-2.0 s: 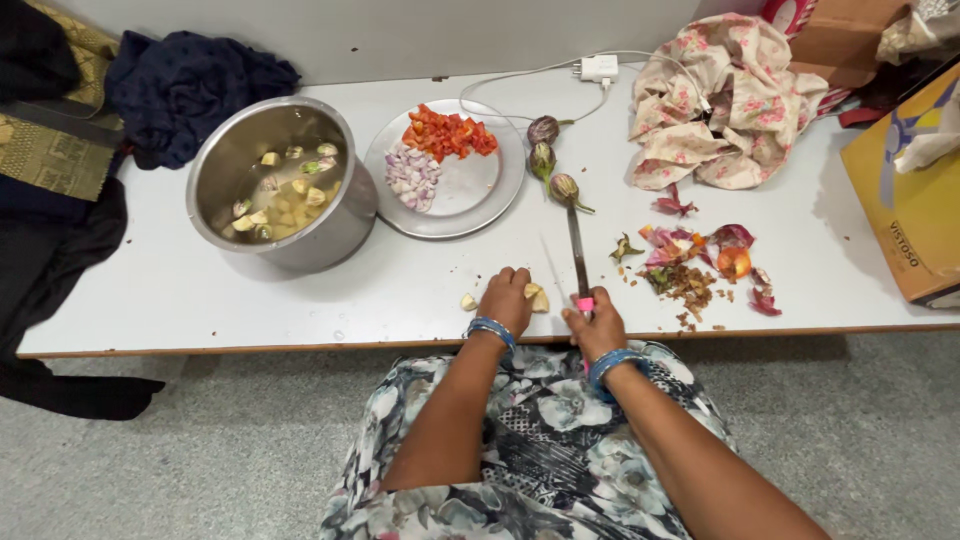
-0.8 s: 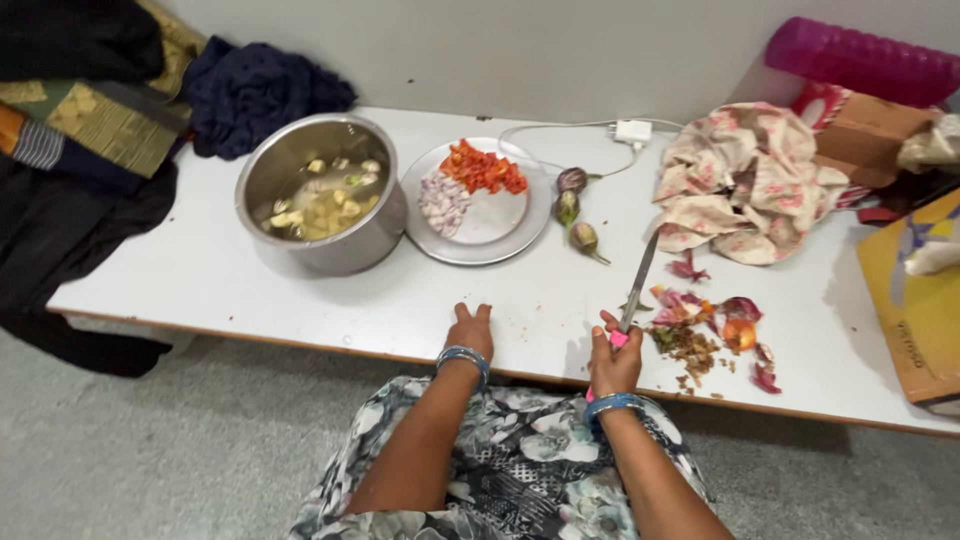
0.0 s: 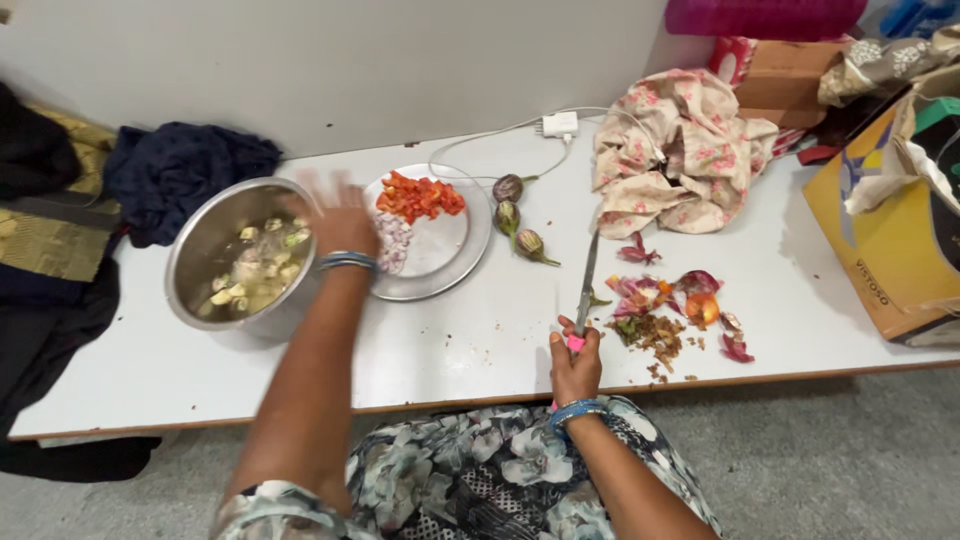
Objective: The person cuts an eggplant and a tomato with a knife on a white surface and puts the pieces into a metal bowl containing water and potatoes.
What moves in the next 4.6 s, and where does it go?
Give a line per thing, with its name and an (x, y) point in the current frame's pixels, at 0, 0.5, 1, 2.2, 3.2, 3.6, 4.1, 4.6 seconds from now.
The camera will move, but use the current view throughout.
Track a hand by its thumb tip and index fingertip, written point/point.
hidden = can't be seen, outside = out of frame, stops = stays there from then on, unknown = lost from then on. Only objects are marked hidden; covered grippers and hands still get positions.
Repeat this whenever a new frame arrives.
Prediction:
knife with pink handle: (581, 318) (583, 316) (515, 347) (486, 360) (487, 365) (508, 412) (498, 372) (502, 380)
small striped eggplant: (528, 243) (533, 262) (470, 357) (481, 362) (475, 364) (476, 380) (475, 357) (472, 351)
left hand: (355, 216)/(353, 183) (530, 265)/(532, 256) (469, 369)/(459, 347) (462, 388)/(470, 354) (462, 384)/(465, 361) (465, 403)/(463, 381) (459, 365)/(459, 353) (454, 357)/(455, 341)
right hand: (556, 335)/(569, 335) (563, 330)/(575, 320) (512, 370)/(517, 371) (496, 385)/(511, 378) (495, 393)/(507, 382) (518, 443)/(532, 432) (506, 401)/(520, 398) (512, 411)/(526, 400)

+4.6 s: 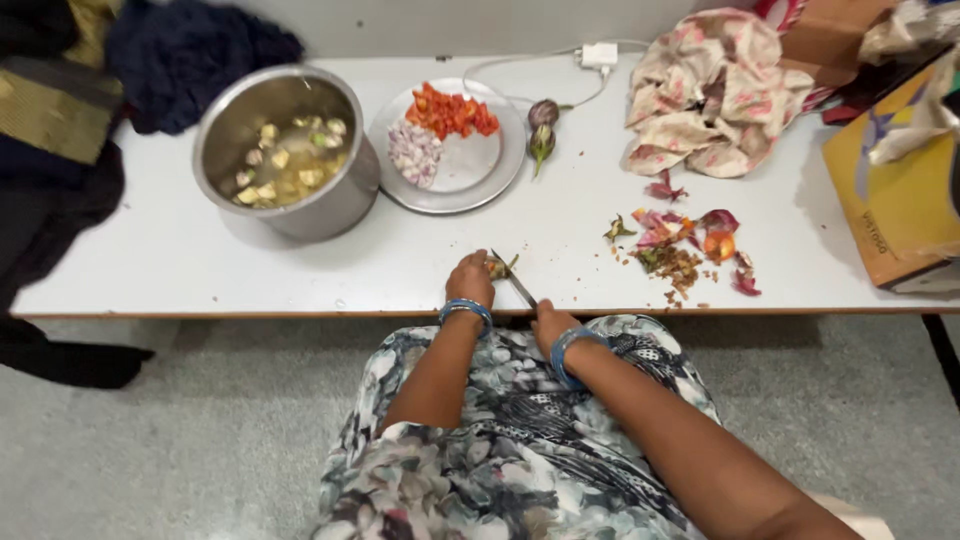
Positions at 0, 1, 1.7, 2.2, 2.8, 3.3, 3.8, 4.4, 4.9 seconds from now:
knife with pink handle: (525, 294) (591, 272) (685, 203) (521, 277) (520, 272) (523, 278) (522, 290) (542, 313) (540, 302)
small striped eggplant: (494, 268) (544, 289) (492, 269) (505, 272) (502, 270) (504, 272) (506, 274) (490, 271) (495, 277)
left hand: (482, 268)/(484, 253) (544, 304)/(541, 277) (503, 279)/(497, 258) (498, 275)/(499, 257) (508, 280)/(499, 258) (508, 283)/(500, 264) (508, 281)/(498, 263) (493, 273)/(479, 259) (490, 281)/(483, 265)
right hand: (533, 321)/(545, 314) (567, 282)/(570, 291) (656, 219)/(677, 227) (523, 302)/(536, 302) (525, 300)/(539, 297) (534, 303)/(546, 301) (531, 309)/(544, 307) (572, 342)/(580, 339) (552, 330)/(569, 327)

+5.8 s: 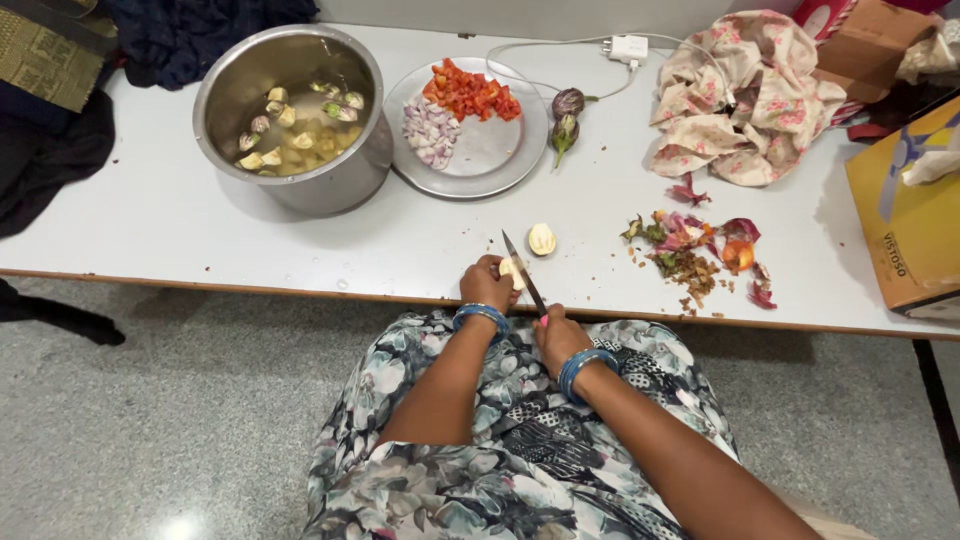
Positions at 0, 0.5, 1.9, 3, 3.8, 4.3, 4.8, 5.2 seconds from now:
knife with pink handle: (533, 293) (529, 292) (535, 285) (537, 296) (533, 311) (579, 290) (562, 283) (544, 295)
small striped eggplant: (510, 272) (511, 271) (519, 273) (507, 272) (506, 268) (512, 267) (528, 281) (515, 297)
left hand: (508, 274)/(507, 264) (509, 274)/(505, 265) (512, 277)/(519, 267) (495, 276)/(492, 268) (493, 276)/(493, 266) (508, 278)/(497, 260) (525, 283)/(525, 271) (500, 273)/(510, 275)
right hand: (535, 322)/(553, 322) (536, 318)/(552, 319) (539, 314)/(556, 315) (544, 327)/(563, 327) (555, 343)/(562, 338) (562, 327)/(571, 331) (549, 292)/(563, 282) (527, 306)/(530, 275)

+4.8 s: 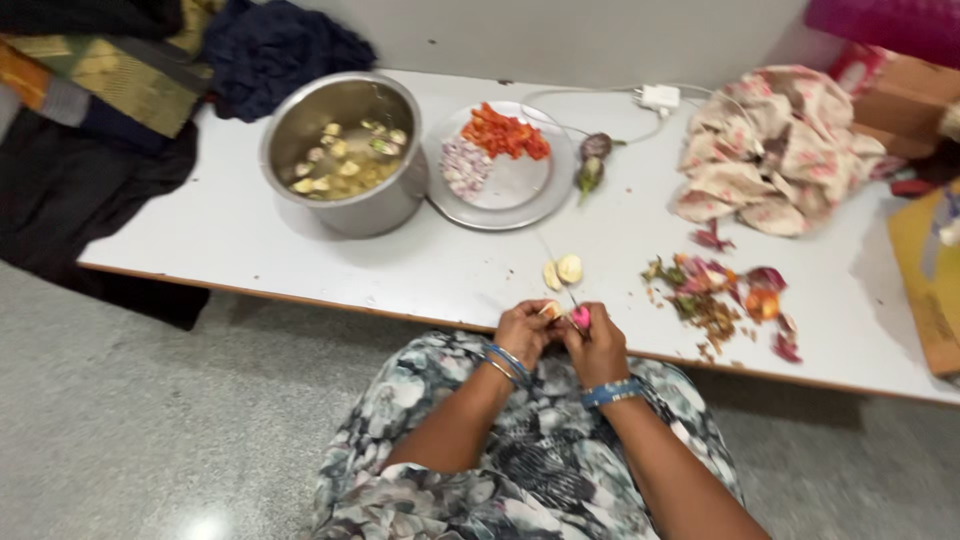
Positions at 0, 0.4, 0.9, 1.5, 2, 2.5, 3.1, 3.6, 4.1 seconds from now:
knife with pink handle: (579, 314) (560, 323) (640, 280) (557, 301) (557, 304) (553, 308) (601, 319) (617, 288) (645, 298)
small striped eggplant: (549, 310) (535, 324) hidden hidden hidden hidden hidden hidden hidden
eggplant wedge: (550, 276) (550, 276) (550, 276) (535, 289) (542, 288) (543, 287) (544, 291) (581, 314) (599, 307)
left hand: (548, 313)/(548, 301) (525, 302)/(533, 304) (453, 155)/(432, 110) (539, 291)/(534, 282) (538, 294)/(536, 281) (536, 295)/(536, 284) (542, 296)/(540, 284) (579, 321)/(579, 307) (586, 306)/(581, 294)
right hand: (566, 321)/(580, 313) (543, 333)/(547, 303) (613, 296)/(619, 291) (560, 324)/(566, 324) (561, 329)/(570, 333) (555, 326)/(565, 326) (589, 348)/(601, 349) (592, 321)/(606, 302) (624, 304)/(627, 300)

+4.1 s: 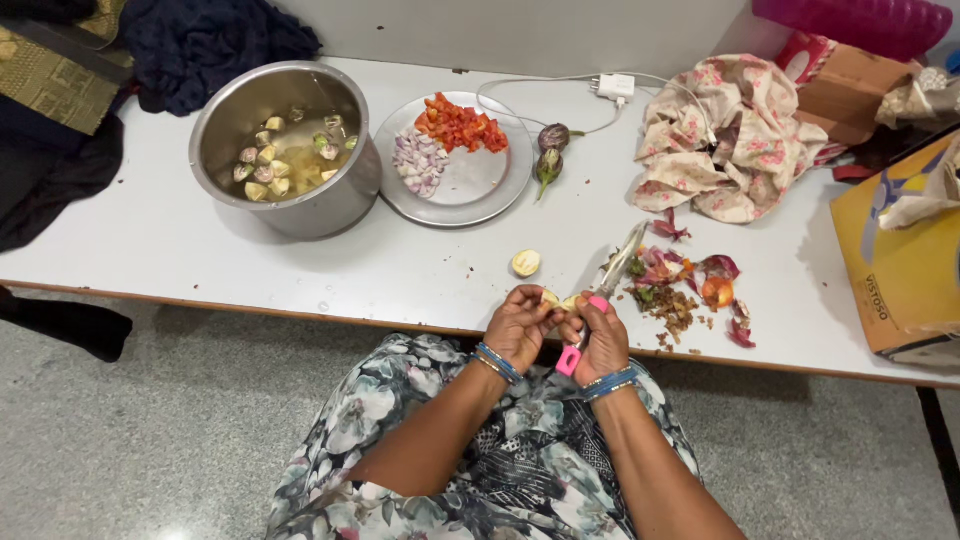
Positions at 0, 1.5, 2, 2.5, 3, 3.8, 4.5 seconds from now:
knife with pink handle: (603, 293) (540, 294) (520, 296) (517, 294) (526, 321) (529, 307) (553, 310)
eggplant half: (525, 262) (504, 278) (508, 279) (509, 280) (510, 287) (522, 289) (509, 299)
left hand: (544, 303)/(539, 290) (501, 285)/(494, 266) (506, 286)/(502, 269) (504, 288)/(503, 275) (503, 289)/(503, 277) (510, 298)/(514, 284) (504, 305)/(501, 293)
right hand: (582, 300)/(586, 296) (542, 317)/(547, 323) (522, 323)/(536, 328) (522, 320)/(531, 319) (545, 367)/(552, 355) (534, 332)/(545, 332) (563, 345)/(570, 340)

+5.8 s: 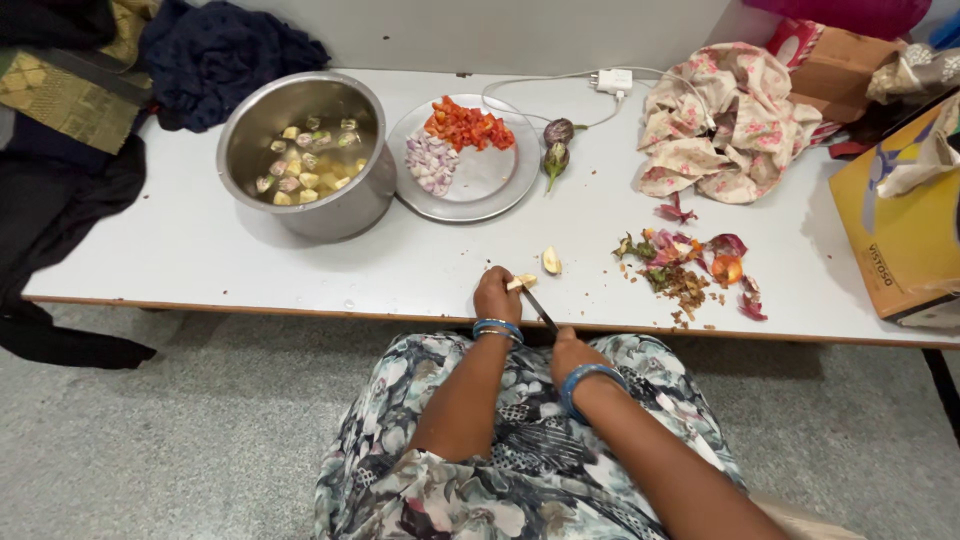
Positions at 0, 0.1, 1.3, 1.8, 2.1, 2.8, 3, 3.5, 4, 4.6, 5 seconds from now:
knife with pink handle: (543, 315) (546, 317) (607, 270) (606, 277) (622, 267) (549, 283) (539, 287) (548, 291) (543, 290) (571, 316) (588, 267)
eggplant half: (521, 282) (517, 277) (568, 287) (484, 257) (304, 120) hidden hidden hidden hidden hidden hidden
eggplant wedge: (550, 261) (550, 261) (550, 261) (550, 261) (550, 261) (528, 273) (525, 266) (535, 269) (535, 268) (533, 273) (561, 288)
left hand: (514, 287)/(508, 281) (515, 284)/(504, 279) (557, 289)/(561, 279) (489, 258)/(495, 253) (319, 139)/(297, 124) (524, 284)/(519, 264) (519, 282)/(514, 273) (528, 282)/(527, 268) (530, 283)/(529, 270) (530, 284)/(527, 269) (555, 296)/(559, 282)
right hand: (568, 350)/(570, 343) (577, 360)/(577, 353) (581, 283)/(591, 276) (578, 281)/(580, 269) (600, 273)/(600, 267) (552, 304)/(558, 294) (541, 314)/(552, 312) (551, 315)/(563, 316) (548, 317)/(559, 317) (573, 352)/(586, 355) (565, 297)/(576, 285)

